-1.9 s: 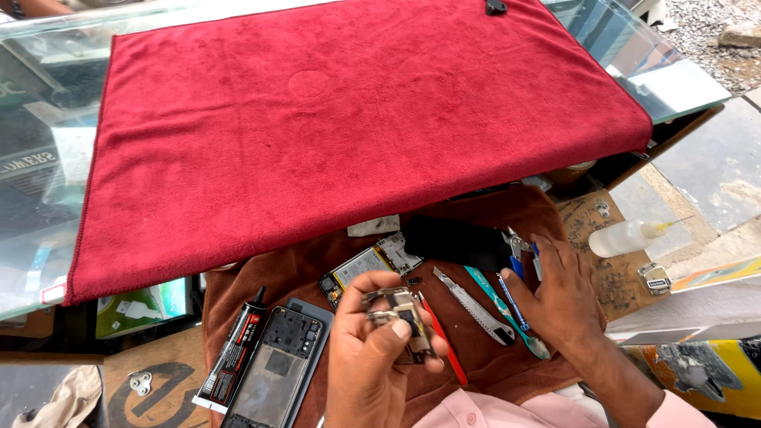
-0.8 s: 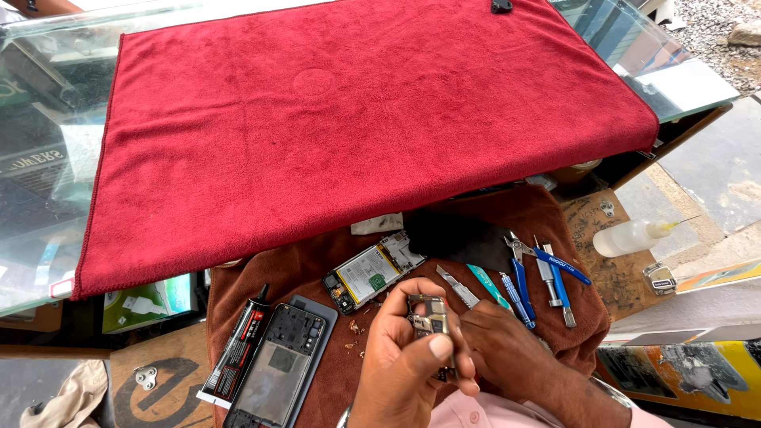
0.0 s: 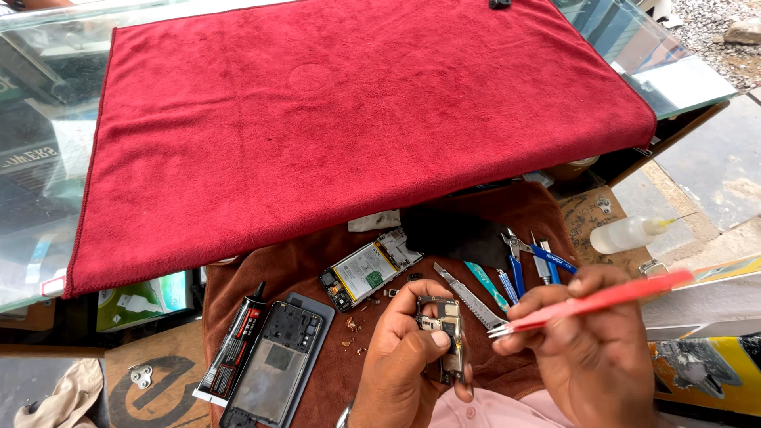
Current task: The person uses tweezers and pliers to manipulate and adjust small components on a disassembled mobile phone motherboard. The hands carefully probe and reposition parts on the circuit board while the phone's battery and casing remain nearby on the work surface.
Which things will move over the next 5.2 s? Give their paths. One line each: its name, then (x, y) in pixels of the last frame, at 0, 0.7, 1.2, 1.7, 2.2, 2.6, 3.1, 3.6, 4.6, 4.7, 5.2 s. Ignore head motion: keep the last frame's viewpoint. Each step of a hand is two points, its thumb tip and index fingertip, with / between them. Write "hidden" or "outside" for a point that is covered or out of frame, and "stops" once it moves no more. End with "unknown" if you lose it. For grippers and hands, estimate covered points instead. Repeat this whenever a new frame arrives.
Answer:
phone motherboard: (444, 335) (454, 332) (456, 334) (460, 343) (468, 346) (469, 340) (474, 338) (474, 336) (470, 346) (482, 363) (466, 345)
red tweezers: (592, 302) (595, 334) (604, 367) (599, 351) (604, 335) (599, 321) (622, 371) (608, 380) (609, 366) (604, 353) (624, 351)
left hand: (443, 338)/(450, 293) (449, 338)/(455, 289) (454, 339)/(456, 294) (458, 345)/(467, 301) (466, 343)/(478, 302) (468, 335)/(472, 295) (473, 333)/(461, 295) (470, 337)/(462, 297) (465, 337)/(477, 306) (477, 349)/(489, 317) (459, 339)/(467, 304)
right hand: (571, 321)/(573, 290) (534, 342)/(564, 313) (528, 357)/(558, 331) (538, 362)/(566, 335) (546, 349)/(572, 324) (542, 337)/(569, 309) (548, 352)/(592, 331) (540, 350)/(572, 333) (540, 350)/(572, 331) (541, 343)/(576, 325) (547, 353)/(583, 322)

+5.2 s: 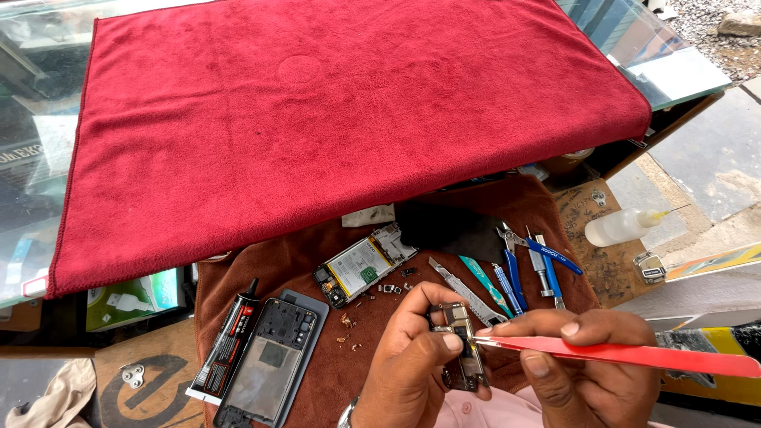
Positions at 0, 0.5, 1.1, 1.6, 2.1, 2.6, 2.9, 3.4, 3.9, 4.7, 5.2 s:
phone motherboard: (459, 345) (456, 342) (462, 344) (463, 347) (458, 344) (457, 352) (454, 345) (457, 358) stops
red tweezers: (618, 354) (610, 364) (612, 372) (613, 368) (606, 370) (604, 362) (595, 349) (606, 357) (579, 320) (589, 327) (586, 332)
left hand: (452, 339)/(460, 302) (452, 335)/(456, 303) (459, 331)/(457, 306) (458, 334)/(461, 308) (454, 332)/(453, 308) (453, 339)/(456, 319) (452, 335)/(453, 311) (456, 341)/(458, 324) stops
right hand: (540, 353)/(577, 321) (527, 354)/(563, 331) (531, 349)/(564, 329) (533, 354)/(569, 334) (526, 356)/(556, 333) (528, 354)/(564, 332) (518, 346)/(550, 326) (526, 355)/(564, 332) (528, 338)/(550, 310) (529, 345)/(557, 314) (528, 346)/(554, 317)

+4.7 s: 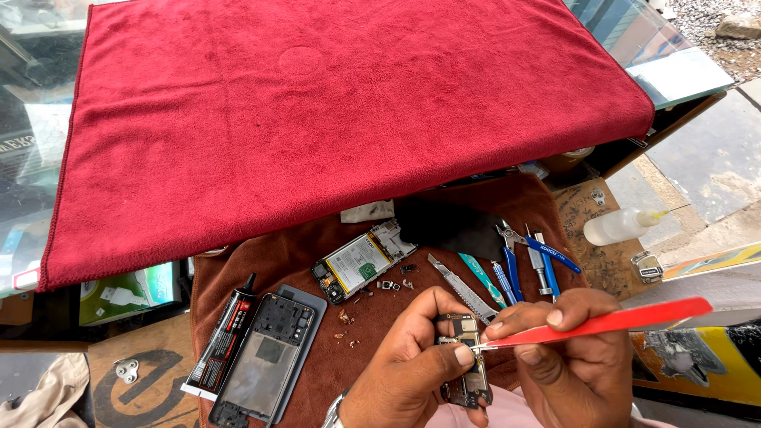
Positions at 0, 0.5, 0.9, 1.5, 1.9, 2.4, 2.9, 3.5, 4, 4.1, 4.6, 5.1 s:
phone motherboard: (464, 358) (459, 356) (459, 358) (455, 359) (449, 355) (448, 355) (449, 356) (449, 354) (446, 353) (443, 351) (443, 347) (452, 352)
red tweezers: (592, 326) (589, 330) (592, 330) (580, 330) (580, 327) (577, 324) (584, 334) (583, 346) (576, 340) (585, 328) (571, 315) (588, 328)
left hand: (465, 345)/(466, 326) (462, 344)/(463, 322) (463, 353)/(465, 332) (463, 349)/(462, 330) (450, 339)/(453, 320) (452, 338)/(454, 319) (451, 340)/(456, 319) (452, 342)/(453, 324) (451, 342)/(450, 323) (445, 340)/(447, 319) (447, 334)/(447, 314) (456, 342)/(456, 323)
right hand: (531, 343)/(559, 313) (530, 344)/(556, 316) (523, 348)/(551, 328) (514, 347)/(540, 322) (526, 339)/(553, 312) (523, 338)/(548, 309) (521, 343)/(551, 320) (514, 349)/(536, 327) (512, 349)/(534, 326) (525, 346)/(552, 320) (518, 329)/(540, 301) (521, 335)/(552, 314)

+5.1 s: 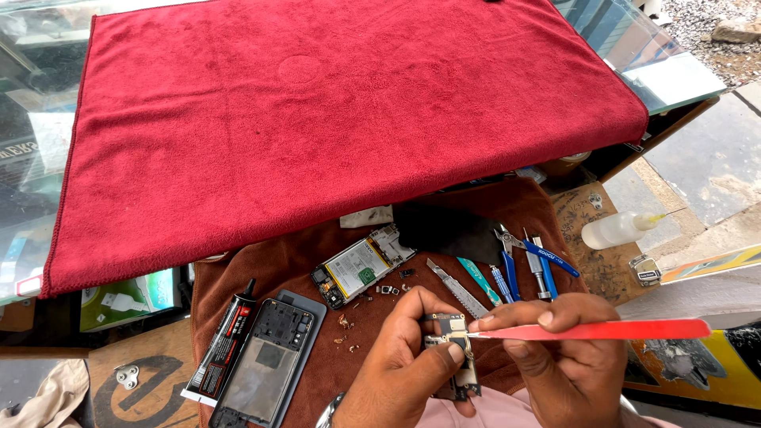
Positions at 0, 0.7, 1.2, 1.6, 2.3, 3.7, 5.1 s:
phone motherboard: (453, 354) (463, 361) (458, 358) (458, 333) (458, 337) (457, 353) (447, 324)
red tweezers: (587, 331) (573, 314) (531, 299) (595, 315) (575, 322) (540, 322) (573, 326)
left hand: (457, 345)/(456, 326) (463, 350)/(462, 332) (460, 348)/(457, 329) (460, 335)/(454, 309) (462, 341)/(461, 318) (466, 356)/(462, 341) (463, 332)/(455, 314)
right hand: (521, 337)/(552, 316) (528, 328)/(549, 302) (512, 314)/(516, 288) (552, 326)/(570, 302) (538, 326)/(550, 308) (512, 331)/(516, 319) (528, 332)/(536, 313)

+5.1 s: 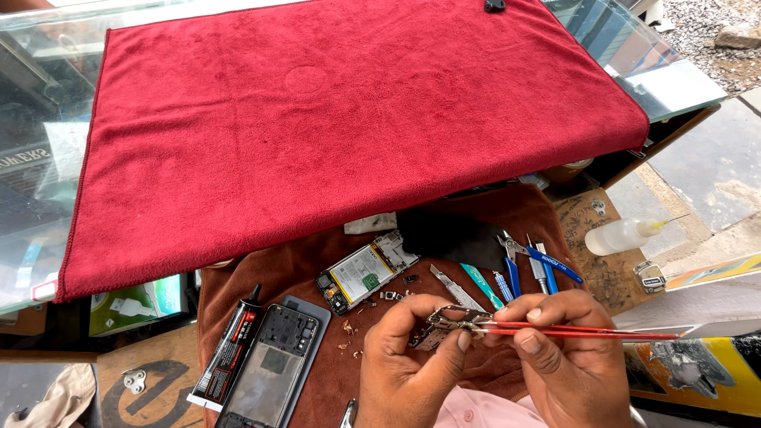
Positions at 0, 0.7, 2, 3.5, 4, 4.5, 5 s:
red tweezers: (575, 331) (581, 348) (570, 352) (558, 348) (578, 357) (579, 343) (555, 323)
left hand: (465, 336)/(457, 318) (474, 339)/(464, 328) (469, 337)/(457, 324) (467, 340)/(459, 335) (472, 336)/(458, 329) (476, 345)/(467, 339) (459, 340)/(459, 310)
right hand: (531, 336)/(538, 318) (526, 350)/(537, 332) (523, 354)/(527, 333) (526, 353)/(524, 335) (523, 358)/(529, 336) (535, 352)/(547, 334) (525, 334)/(529, 314)

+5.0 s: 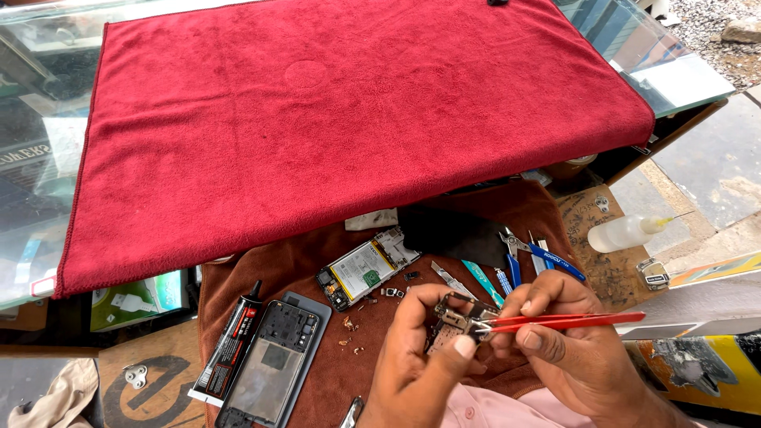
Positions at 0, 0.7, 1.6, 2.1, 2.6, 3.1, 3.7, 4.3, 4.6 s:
phone motherboard: (459, 323) (461, 320) (463, 327) (459, 318) (460, 322) (453, 313) (456, 319) (412, 297) (422, 309)
red tweezers: (559, 321) (551, 326) (539, 326) (544, 329) (532, 327) (528, 330) (517, 324) (545, 323) (509, 326)
left hand: (461, 338)/(462, 308) (443, 316)/(465, 298) (447, 320)/(463, 311) (442, 310)/(460, 302) (441, 312)/(461, 304) (435, 304)/(455, 298) (439, 309)/(459, 300) (408, 294)/(385, 253) (408, 305)/(416, 267)
right hand: (528, 332)/(532, 312) (519, 339)/(524, 318) (526, 332)/(517, 322) (513, 339)/(511, 320) (510, 333)/(505, 324) (496, 340)/(495, 323) (500, 323)/(499, 321) (548, 309)/(519, 310) (488, 338)/(501, 281)

